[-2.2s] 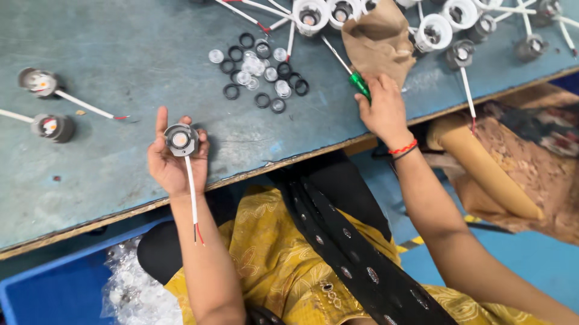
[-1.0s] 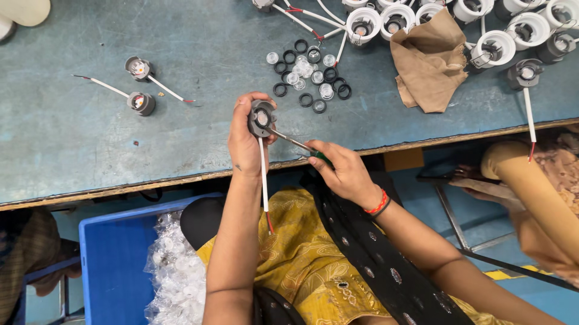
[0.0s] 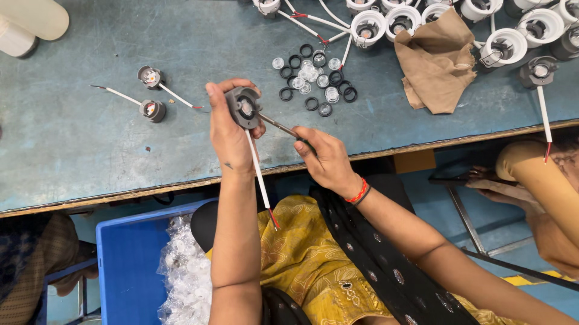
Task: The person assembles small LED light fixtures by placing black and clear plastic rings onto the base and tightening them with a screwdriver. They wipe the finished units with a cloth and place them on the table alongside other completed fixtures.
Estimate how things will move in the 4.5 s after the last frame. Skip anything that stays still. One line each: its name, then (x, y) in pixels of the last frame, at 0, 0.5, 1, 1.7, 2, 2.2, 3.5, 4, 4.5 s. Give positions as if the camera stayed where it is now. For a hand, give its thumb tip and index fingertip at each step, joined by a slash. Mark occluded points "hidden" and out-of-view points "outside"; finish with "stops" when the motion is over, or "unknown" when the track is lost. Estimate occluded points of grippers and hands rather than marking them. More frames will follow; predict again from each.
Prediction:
grey LED fixture with white cable: (244, 107) (244, 106) (256, 95) (265, 98) (264, 98) (273, 102) (247, 115) (267, 106) (267, 110)
green-handled screwdriver: (293, 135) (288, 136) (284, 127) (285, 129) (282, 130) (286, 135) (288, 147) (295, 141) (289, 140)
left hand: (205, 89)/(246, 87) (205, 86)/(243, 84) (233, 81)/(257, 80) (246, 85)/(267, 82) (247, 84)/(266, 81) (252, 85)/(269, 83) (212, 106)/(247, 96) (240, 93)/(258, 85) (252, 101)/(266, 88)

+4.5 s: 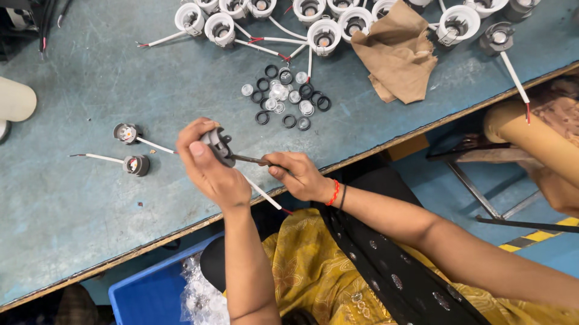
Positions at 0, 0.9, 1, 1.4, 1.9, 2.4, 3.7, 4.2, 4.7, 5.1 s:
grey LED fixture with white cable: (219, 147) (320, 171) (328, 172) (451, 67) (468, 58) stops
grey LED fixture with white cable: (137, 165) (137, 165) (137, 165) (137, 165) (137, 165) (140, 177) (242, 166) (258, 160) stops
green-handled screwdriver: (261, 162) (328, 160) (338, 161) (457, 62) (383, 119) (370, 105) stops
black plastic ring: (303, 124) (303, 124) (303, 124) (303, 124) (303, 124) (303, 124) (303, 124) (303, 124) (296, 140) (296, 137)
left hand: (197, 145)/(212, 126) (300, 162)/(314, 147) (308, 169)/(324, 153) (280, 177)/(288, 168) (232, 187)/(232, 178) (154, 187)/(127, 167) (246, 180)/(244, 150) (268, 173)/(257, 141) stops
right hand: (271, 170)/(265, 162) (318, 189)/(327, 153) (330, 185)/(339, 149) (443, 81)/(458, 49) (384, 131)/(384, 111) (348, 136)/(350, 130) (303, 136)/(295, 123) (288, 147)/(286, 140) (292, 149)/(289, 141) (296, 147)/(292, 134)

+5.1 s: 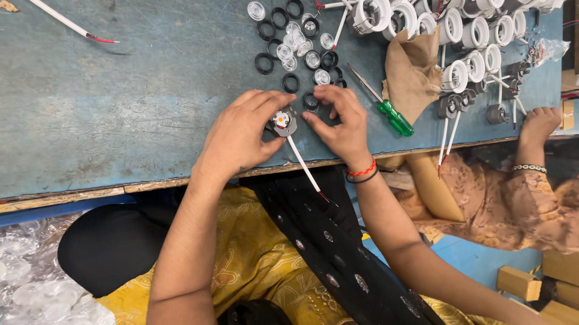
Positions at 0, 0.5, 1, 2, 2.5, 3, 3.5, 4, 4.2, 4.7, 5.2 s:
black plastic ring: (310, 101) (345, 102) (345, 101) (346, 98) (346, 98) (346, 98) (346, 98) (346, 98) (346, 98) (346, 98) (335, 110)
clear plastic lens: (310, 103) (310, 103) (310, 103) (284, 113) (277, 118) (277, 114) stops
left hand: (282, 140)/(292, 95) (282, 140)/(292, 95) (285, 139)/(292, 90) (282, 135)/(287, 72) (278, 139)/(290, 79) (278, 138)/(291, 81) (274, 137)/(287, 84) stops
right hand: (308, 115)/(320, 98) (344, 108)/(351, 95) (316, 118)/(317, 105) (289, 123)/(282, 113) (296, 135)/(287, 118) (294, 137)/(288, 116) (407, 249)/(403, 251) (427, 274)/(418, 279) (438, 298)/(424, 300) (336, 110)/(351, 87) (331, 121)/(344, 108)

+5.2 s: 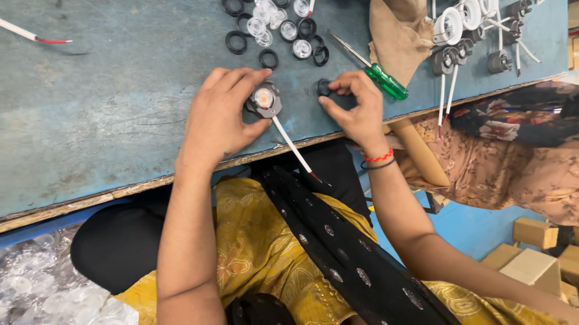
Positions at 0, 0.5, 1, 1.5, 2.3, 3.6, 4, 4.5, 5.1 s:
grey LED fixture with white cable: (264, 99) (270, 94) (270, 96) (270, 95) (273, 92) (271, 89) (272, 90) (272, 84) (266, 88)
black plastic ring: (324, 88) (325, 78) (272, 97) (272, 96) (273, 94) (273, 90) (276, 90) hidden hidden
clear plastic lens: (263, 97) (270, 92) (274, 96) (274, 95) (275, 91) (274, 88) hidden hidden hidden
left hand: (266, 118)/(269, 70) (271, 114)/(274, 61) (273, 119)/(265, 42) (275, 117)/(267, 40) (276, 113)/(266, 35) (272, 111)/(265, 35) (274, 111)/(265, 49) (269, 108)/(260, 70) (263, 109)/(255, 67)
right hand: (323, 100)/(336, 85) (323, 90)/(323, 67) (280, 111)/(271, 84) (286, 108)/(275, 85) (291, 104)/(279, 81) (287, 101)/(277, 81) (289, 99)/(284, 89) (274, 96)/(276, 88) (271, 93)/(273, 87)

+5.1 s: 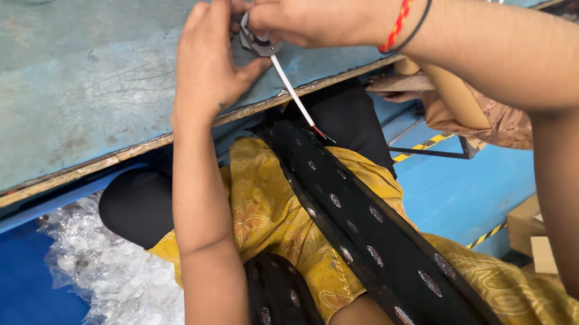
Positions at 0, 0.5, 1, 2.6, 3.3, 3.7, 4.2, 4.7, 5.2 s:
grey LED fixture with white cable: (259, 36) (254, 40) (259, 44) (247, 42) (215, 65) (253, 88) (268, 88) (323, 40) (347, 48)
green-handled screwdriver: outside outside outside outside (356, 97) (377, 120) (368, 124) (366, 103) (343, 106)
black plastic ring: hidden (255, 39) hidden (248, 40) (211, 66) (255, 87) (271, 86) hidden hidden
clear plastic lens: hidden hidden hidden (248, 40) (212, 67) (255, 87) (271, 86) hidden hidden
left hand: (261, 62)/(240, 12) (261, 66)/outside (265, 70)/outside (256, 71)/(233, 14) (179, 46)/(177, 4) (214, 64)/(239, 37) (224, 53)/(264, 51) outside outside
right hand: (265, 41)/(266, 34) (269, 43)/(268, 30) (268, 48)/(267, 38) outside (346, 116)/(337, 98) (355, 131)/(340, 108) (352, 130)/(333, 108) (328, 106)/(309, 83) (318, 108)/(293, 85)

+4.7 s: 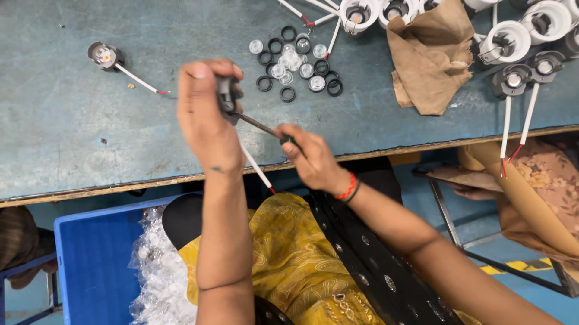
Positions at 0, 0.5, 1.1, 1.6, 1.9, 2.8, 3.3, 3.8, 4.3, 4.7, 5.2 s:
grey LED fixture with white cable: (227, 97) (227, 98) (238, 96) (248, 94) (244, 118) (201, 116) (223, 119) (243, 113) (401, 110) (480, 73) (488, 77)
green-handled screwdriver: (276, 135) (267, 135) (270, 134) (268, 128) (264, 139) (293, 133) (276, 147) (286, 145) (392, 170) (395, 164) (388, 166)
black plastic ring: hidden hidden hidden hidden hidden (203, 116) (225, 119) hidden hidden hidden (488, 77)
clear plastic lens: hidden hidden hidden hidden hidden (203, 116) (225, 119) hidden hidden hidden (488, 77)
left hand: (199, 69)/(224, 76) (202, 63)/(226, 71) (222, 62)/(246, 72) (224, 68)/(248, 80) (226, 77)/(246, 82) (164, 94)/(197, 96) (185, 97)/(215, 95) (211, 90)/(240, 86) (419, 110)/(415, 104) (490, 76)/(478, 59) (477, 97)/(473, 68)
right hand: (283, 144)/(277, 130) (278, 144)/(271, 131) (277, 137)/(267, 132) (279, 136)/(268, 133) (275, 144)/(267, 141) (298, 142)/(289, 138) (286, 156)/(282, 146) (290, 153)/(286, 148) (376, 180)/(370, 174) (383, 172)/(374, 170) (372, 175)/(370, 169)

